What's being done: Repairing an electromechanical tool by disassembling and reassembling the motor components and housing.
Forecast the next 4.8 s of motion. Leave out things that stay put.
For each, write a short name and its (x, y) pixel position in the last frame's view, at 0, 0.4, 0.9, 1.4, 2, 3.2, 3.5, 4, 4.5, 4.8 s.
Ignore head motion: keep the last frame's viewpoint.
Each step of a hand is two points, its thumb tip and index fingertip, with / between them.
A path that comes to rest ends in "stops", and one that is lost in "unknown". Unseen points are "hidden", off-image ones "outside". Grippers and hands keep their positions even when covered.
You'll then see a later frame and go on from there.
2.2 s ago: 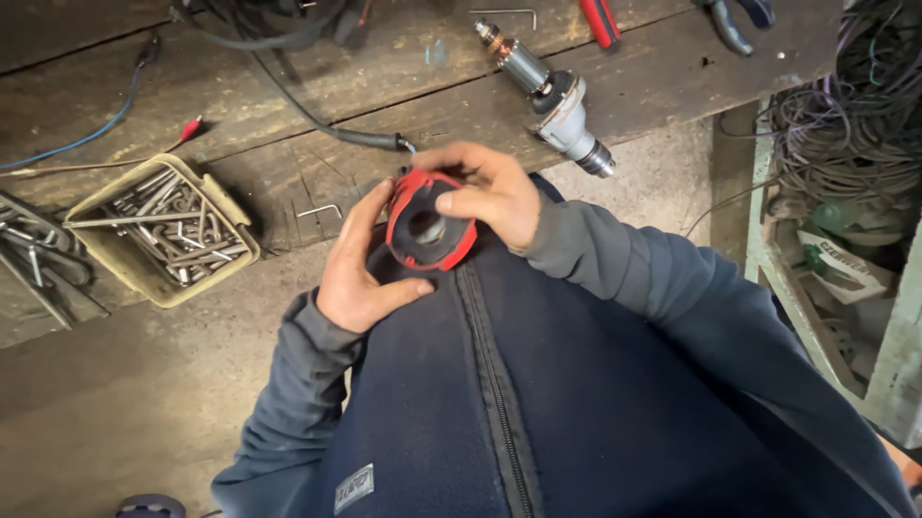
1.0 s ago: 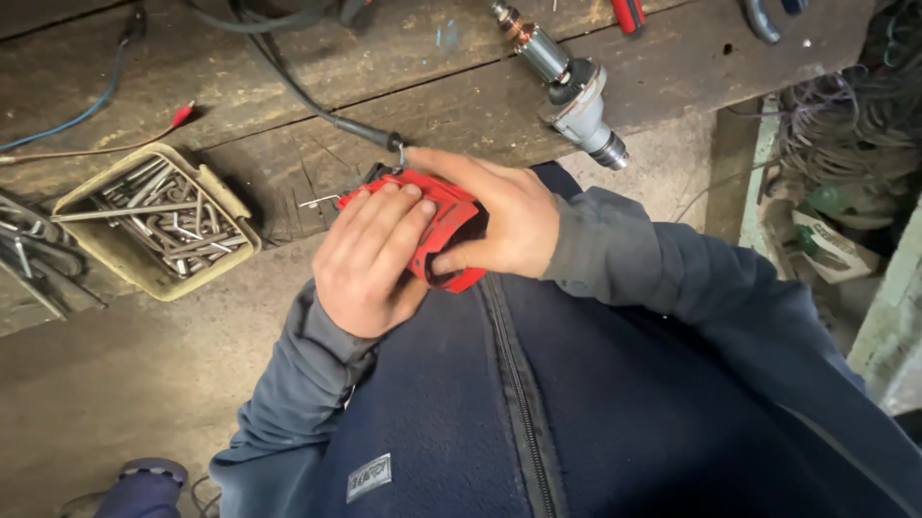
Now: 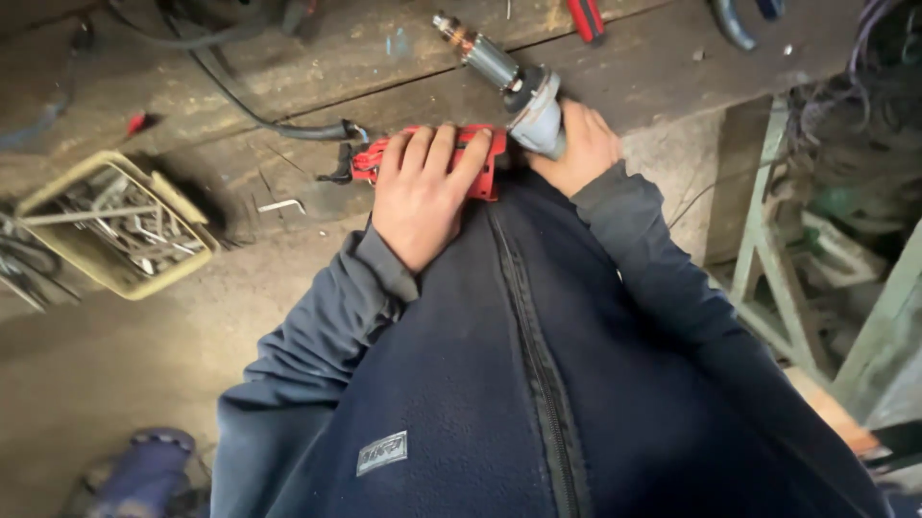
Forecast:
red motor housing with power cord: (428, 160) (393, 176) (371, 201) (345, 192) stops
drill armature with grey gearbox and chuck: (524, 98) (534, 125) (575, 147) (533, 180) (476, 215) (476, 222) (465, 218) (477, 218) (491, 211) (495, 206)
left hand: (457, 180)/(479, 125) (437, 189)/(430, 133) (396, 211)/(379, 164) (460, 250)/(403, 174) (444, 268)/(414, 207) (526, 304)/(447, 163) (514, 277)/(437, 160) (518, 282)/(441, 184) (520, 285)/(440, 187) (518, 277)/(440, 189)
right hand: (531, 150)/(558, 98) (566, 190)/(567, 139) (664, 218)/(588, 167) (620, 244)/(570, 209) (599, 242)/(572, 169) (657, 188)/(584, 164) (634, 201)/(575, 153) (610, 221)/(602, 145) (622, 195)/(607, 120) (618, 184)/(602, 112)

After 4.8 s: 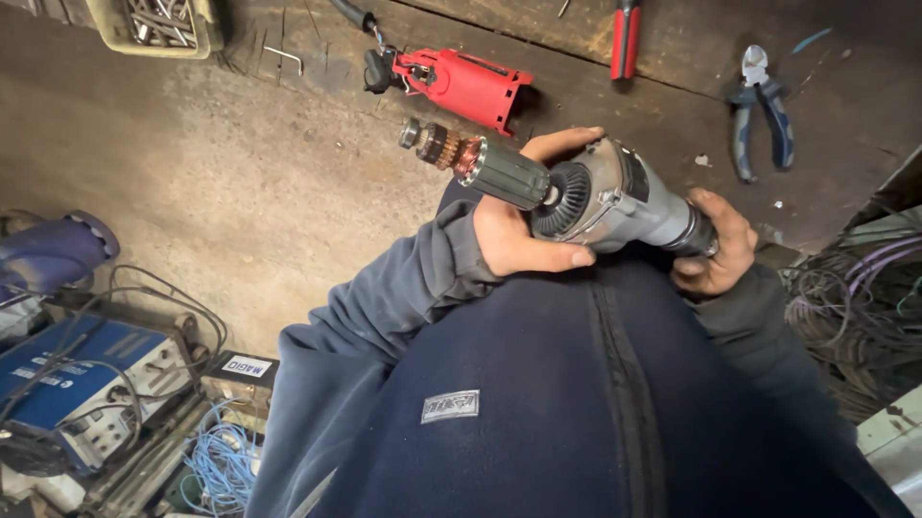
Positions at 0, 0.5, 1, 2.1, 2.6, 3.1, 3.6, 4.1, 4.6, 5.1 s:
drill armature with grey gearbox and chuck: (568, 197) (560, 201) (571, 249) (572, 233) (569, 229) (576, 230) (582, 205) (597, 169) (605, 175) (619, 171)
left hand: (582, 260)/(584, 139) (575, 265)/(579, 141) (575, 306)/(617, 196) (577, 295)/(612, 179) (573, 292)/(605, 174) (583, 291)/(612, 174) (593, 270)/(600, 151) (600, 232)/(593, 129) (599, 238)/(594, 130) (602, 242)/(598, 132)
right hand: (679, 255)/(709, 192) (667, 261)/(696, 194) (663, 307)/(723, 261) (676, 287)/(711, 215) (678, 250)/(705, 210) (743, 254)/(676, 192) (753, 225)/(696, 159) (670, 259)/(750, 187) (696, 267)/(756, 178) (782, 195)/(707, 220)

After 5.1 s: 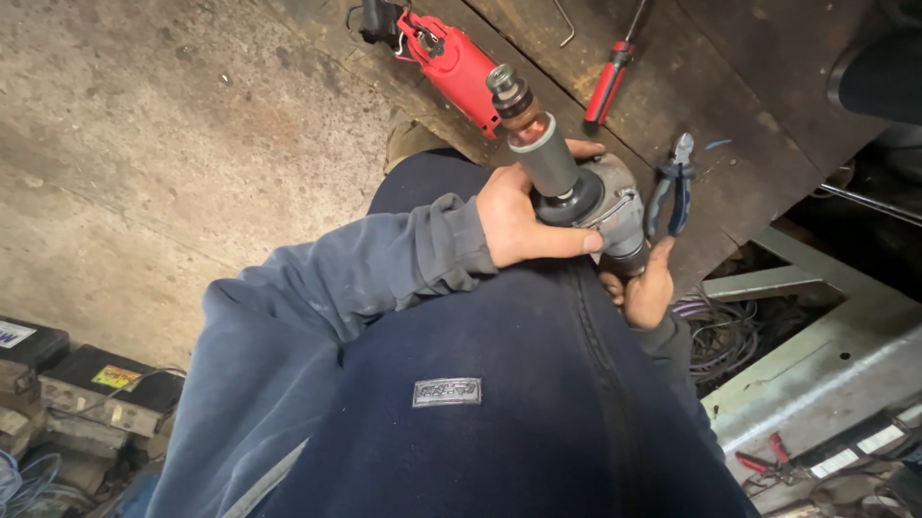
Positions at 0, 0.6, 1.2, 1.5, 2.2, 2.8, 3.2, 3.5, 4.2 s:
left hand: (590, 248)/(597, 151) (586, 239)/(591, 147) (587, 238)/(590, 148) (582, 227)/(584, 142) (583, 234)/(589, 148) stops
right hand: (671, 239)/(610, 250) (606, 273)/(655, 224) (680, 259)/(620, 251) (607, 257)/(642, 216) (680, 250)/(622, 225) (630, 273)/(666, 231) (611, 249)/(688, 263) (605, 270)/(666, 242) (609, 271)/(666, 236)

